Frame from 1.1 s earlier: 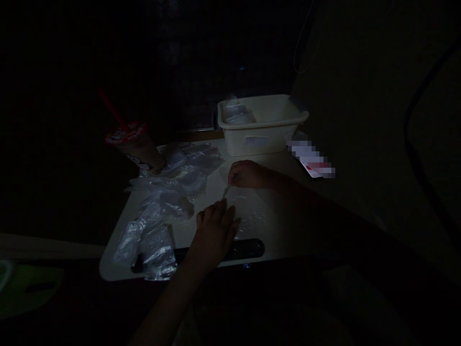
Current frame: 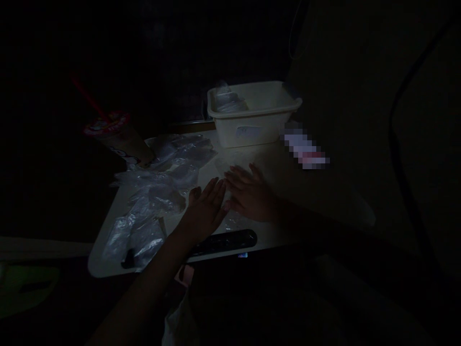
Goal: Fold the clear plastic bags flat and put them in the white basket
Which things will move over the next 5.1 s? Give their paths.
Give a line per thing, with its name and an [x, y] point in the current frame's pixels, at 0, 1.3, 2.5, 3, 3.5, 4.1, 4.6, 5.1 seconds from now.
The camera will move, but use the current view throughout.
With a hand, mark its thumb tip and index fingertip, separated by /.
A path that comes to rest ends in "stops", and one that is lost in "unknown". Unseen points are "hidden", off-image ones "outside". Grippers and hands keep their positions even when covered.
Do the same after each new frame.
clear plastic glove-shaped bag: [230, 197] [233, 194] [239, 198] [242, 205] [247, 214] [246, 210] [247, 205] [244, 196]
right hand: [228, 200]/[225, 182] [235, 195]/[242, 173] [271, 255]/[258, 225] [281, 241]/[272, 240] unknown

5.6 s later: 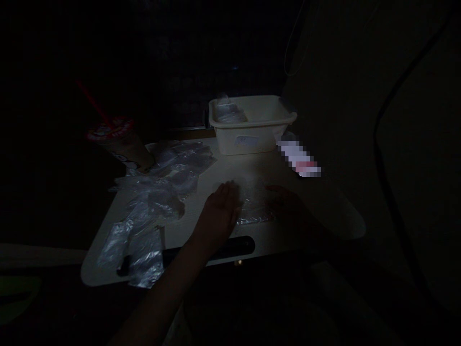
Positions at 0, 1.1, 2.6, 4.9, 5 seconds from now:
clear plastic glove-shaped bag: [249, 202] [240, 202] [239, 201] [237, 193] [236, 192]
left hand: [237, 208]/[237, 189] [234, 209]/[226, 190] [252, 236]/[255, 227] [230, 187]/[231, 186] [231, 188]/[231, 187]
right hand: [267, 202]/[264, 189] [245, 211]/[250, 188] [255, 199]/[252, 186] [257, 177]/[244, 182] [257, 179]/[246, 183]

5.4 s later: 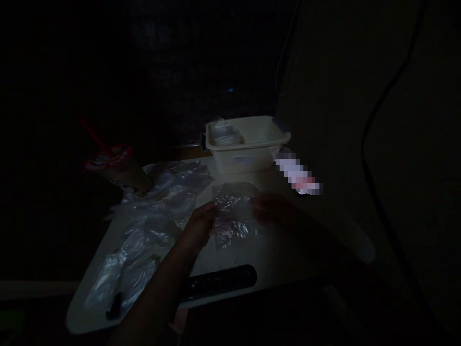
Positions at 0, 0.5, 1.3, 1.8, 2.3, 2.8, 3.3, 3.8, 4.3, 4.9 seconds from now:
clear plastic glove-shaped bag: [234, 213] [238, 217] [239, 220] [236, 219] [234, 218] [241, 218] [247, 219] [246, 220] [240, 219] [227, 208]
left hand: [223, 213]/[225, 207] [215, 210]/[219, 208] [234, 227]/[232, 206] [232, 229]/[232, 206] [233, 227]/[231, 207] stops
right hand: [257, 205]/[251, 203] [259, 206]/[257, 212] [242, 207]/[238, 191] [222, 227]/[227, 204] [232, 227]/[238, 202] [246, 221]/[251, 200] [261, 208]/[257, 200] [252, 206]/[253, 205] [246, 205]/[248, 204] [232, 203]/[233, 208]

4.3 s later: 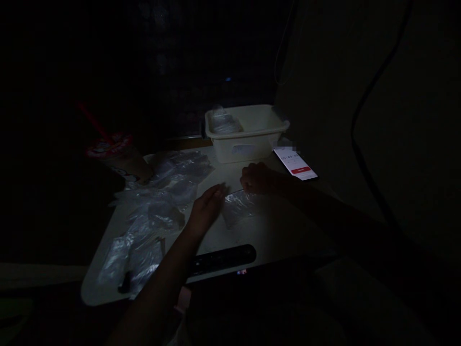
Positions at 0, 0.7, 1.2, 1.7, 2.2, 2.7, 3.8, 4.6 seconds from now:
clear plastic glove-shaped bag: [240, 205] [227, 194] [227, 192] [229, 199] hidden hidden [227, 201] [225, 182]
right hand: [246, 191]/[247, 190] [232, 190]/[233, 194] [234, 192]/[234, 194] [243, 189]/[237, 188] [220, 202]/[218, 186] [219, 212]/[219, 193] [228, 191]/[224, 191] [236, 179]/[229, 171]

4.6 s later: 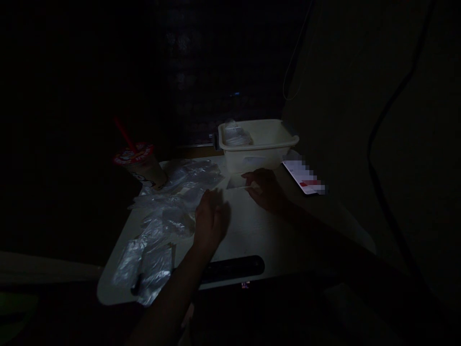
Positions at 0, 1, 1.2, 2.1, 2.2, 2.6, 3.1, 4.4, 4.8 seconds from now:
left hand: [219, 208]/[212, 190] [239, 215]/[239, 197] unknown
right hand: [246, 189]/[240, 181] [237, 216]/[240, 197] stops

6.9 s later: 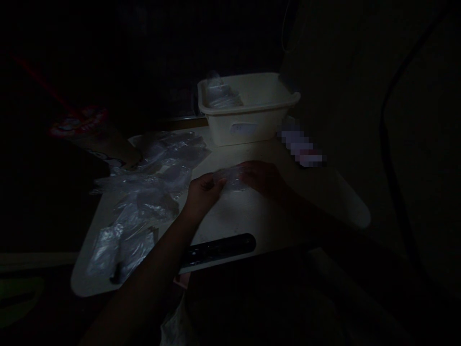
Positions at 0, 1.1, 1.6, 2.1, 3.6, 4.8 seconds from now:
clear plastic glove-shaped bag: [231, 178] [232, 78] [217, 69] [215, 87] hidden [211, 80]
clear plastic bag: [170, 161] [170, 161] [170, 161] [170, 161] [170, 161] [188, 160]
left hand: [226, 180]/[223, 186] [212, 178]/[215, 164] [214, 179]/[219, 167] [215, 178]/[220, 166] [215, 178]/[222, 168] [192, 169]/[157, 154]
right hand: [240, 174]/[237, 173] [247, 77]/[253, 91] [230, 67]/[236, 65] [224, 87]/[230, 87] [194, 84]/[187, 87] [228, 142]/[220, 145]

